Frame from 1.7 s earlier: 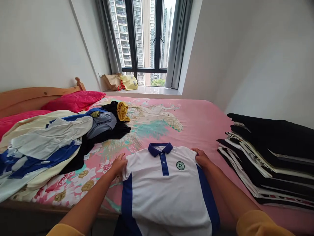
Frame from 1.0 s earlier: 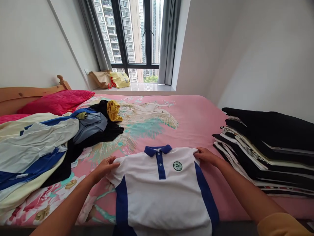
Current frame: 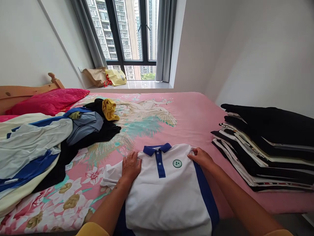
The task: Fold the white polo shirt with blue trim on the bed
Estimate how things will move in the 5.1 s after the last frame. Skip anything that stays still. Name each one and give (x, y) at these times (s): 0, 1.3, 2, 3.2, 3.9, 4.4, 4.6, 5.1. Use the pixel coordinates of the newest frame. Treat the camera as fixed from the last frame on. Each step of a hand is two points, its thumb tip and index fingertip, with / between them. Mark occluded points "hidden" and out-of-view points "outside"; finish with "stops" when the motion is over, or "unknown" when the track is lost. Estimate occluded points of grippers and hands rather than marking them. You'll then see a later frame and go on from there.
white polo shirt with blue trim: (166, 193) (159, 196) (164, 218) (163, 226) (164, 222) outside outside outside
left hand: (140, 160)/(138, 152) (117, 174)/(114, 166) outside outside outside outside outside outside
right hand: (189, 155)/(193, 152) (213, 170)/(213, 170) outside outside outside outside/(232, 230) outside/(233, 230) outside/(240, 229)

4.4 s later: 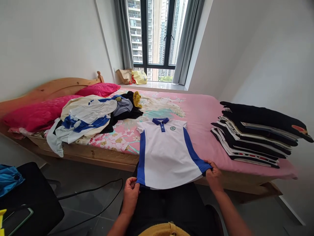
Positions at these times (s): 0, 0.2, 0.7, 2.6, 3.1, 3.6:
white polo shirt with blue trim: (166, 153) (166, 153) (165, 154) (184, 137) (165, 128) (164, 142)
left hand: (139, 181)/(136, 179) (139, 183)/(138, 182) (128, 185)/(128, 181) (122, 66)/(126, 59) (125, 119)/(126, 115) (138, 162)/(136, 163)
right hand: (207, 166)/(204, 160) (208, 168)/(205, 162) (212, 167)/(209, 162) (283, 62)/(281, 51) (208, 146)/(203, 145) (186, 173)/(185, 173)

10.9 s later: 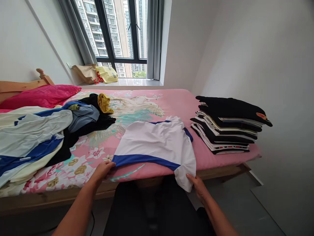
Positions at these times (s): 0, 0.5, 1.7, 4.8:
white polo shirt with blue trim: (155, 146) (153, 150) (151, 150) (153, 169)
left hand: (116, 163)/(112, 166) (113, 180)/(107, 182) unknown
right hand: (187, 173)/(185, 171) (198, 181)/(194, 176) (192, 175)/(194, 170) (224, 204)/(203, 191)

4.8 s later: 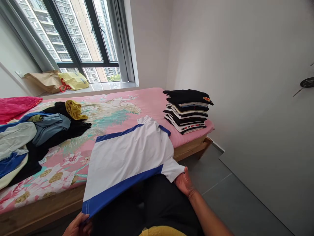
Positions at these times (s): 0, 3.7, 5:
white polo shirt with blue trim: (130, 157) (128, 144) (119, 145)
right hand: (185, 165)/(172, 164) (166, 150)/(169, 152) (95, 128)/(95, 128)

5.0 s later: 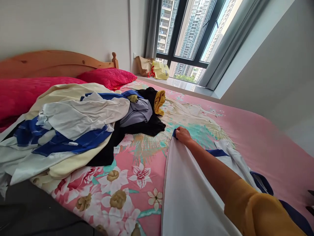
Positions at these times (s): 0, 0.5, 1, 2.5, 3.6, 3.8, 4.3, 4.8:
white polo shirt with blue trim: (206, 193) (189, 190) (209, 196) (217, 197) (234, 215) (233, 214) (216, 196) (204, 191)
right hand: (176, 132)/(175, 132) (162, 133)/(163, 129) outside (313, 222)/(304, 217) outside outside/(313, 229) (298, 200)/(286, 194) (275, 183)/(270, 182)

